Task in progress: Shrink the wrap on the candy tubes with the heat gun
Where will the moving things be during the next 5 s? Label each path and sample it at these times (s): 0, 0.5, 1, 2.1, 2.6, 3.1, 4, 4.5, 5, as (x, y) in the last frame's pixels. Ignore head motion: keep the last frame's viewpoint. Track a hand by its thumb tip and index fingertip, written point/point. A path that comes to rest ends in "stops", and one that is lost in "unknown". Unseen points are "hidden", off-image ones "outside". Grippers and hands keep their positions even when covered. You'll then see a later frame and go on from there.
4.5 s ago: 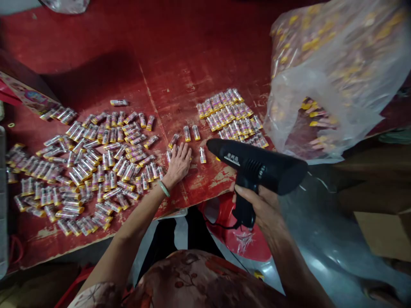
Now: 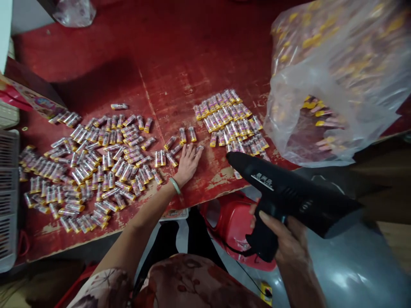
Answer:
black heat gun: hidden (208, 154) hidden (334, 219) (250, 205) (220, 204) (238, 201) (199, 196) (204, 204)
candy tube with yellow cap: hidden hidden hidden hidden hidden (173, 172) (190, 171) hidden hidden
left hand: (193, 160)/(201, 149) (169, 155)/(170, 145) (181, 158)/(183, 148) (232, 182)/(239, 180) (193, 180)/(195, 167) (176, 189)/(170, 180) (172, 179)/(169, 172) (160, 181)/(160, 176) (161, 187)/(159, 178)

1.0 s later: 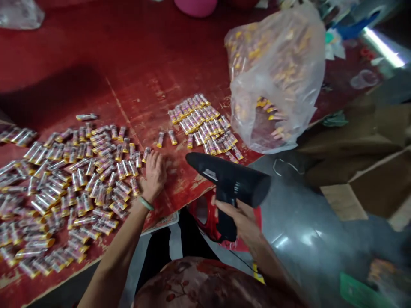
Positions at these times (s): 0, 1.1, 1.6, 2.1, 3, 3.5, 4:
black heat gun: hidden (291, 193) (230, 197) (205, 202) (220, 195) (185, 199) (191, 205)
candy tube with yellow cap: hidden hidden hidden (156, 179) (173, 176) hidden hidden
left hand: (163, 164)/(164, 155) (214, 179)/(219, 175) (178, 184)/(178, 171) (162, 197)/(155, 188) (157, 187)/(153, 180) (144, 191)/(143, 187) (146, 198)/(142, 189)

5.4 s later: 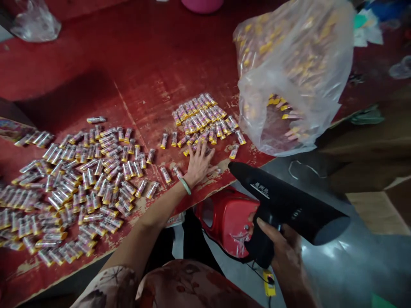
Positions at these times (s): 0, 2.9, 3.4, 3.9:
black heat gun: (279, 207) (203, 166) (224, 195) hidden
left hand: (217, 165)/(213, 149) (152, 170)/(155, 162) (165, 164)/(165, 160) (130, 212)/(128, 204)
right hand: (256, 218)/(255, 216) (193, 187)/(200, 191) (213, 215)/(217, 214) unknown

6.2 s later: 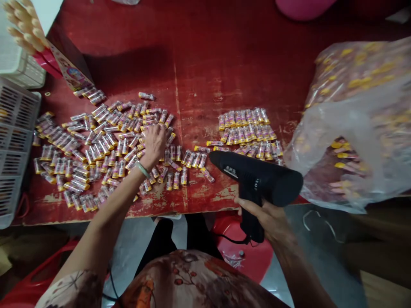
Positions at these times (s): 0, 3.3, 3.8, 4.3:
black heat gun: (254, 181) (301, 198) (287, 211) (297, 194)
left hand: (165, 135)/(167, 133) (213, 175)/(218, 166) (203, 175)/(204, 167) (197, 180)/(198, 174)
right hand: (237, 196)/(242, 204) (271, 205)/(272, 210) (262, 220)/(261, 223) (269, 201)/(270, 206)

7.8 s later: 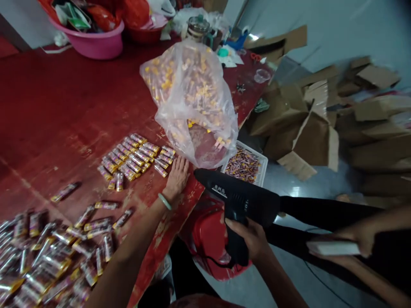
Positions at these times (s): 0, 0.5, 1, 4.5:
black heat gun: (238, 202) (222, 212) (205, 224) (135, 229)
left hand: (189, 174)/(187, 162) (164, 205)/(173, 193) (133, 222)/(142, 212) (92, 223)/(84, 216)

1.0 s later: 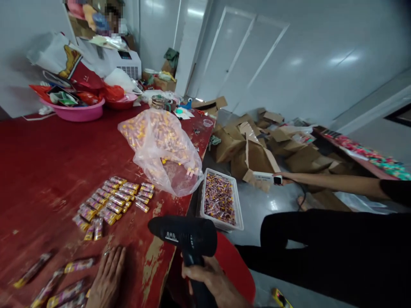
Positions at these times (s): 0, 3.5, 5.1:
black heat gun: (187, 240) (124, 260) hidden
left hand: (115, 271)/(127, 251) (64, 285)/(54, 279) (99, 261)/(96, 249)
right hand: (186, 267)/(186, 271) (116, 303)/(125, 299) unknown

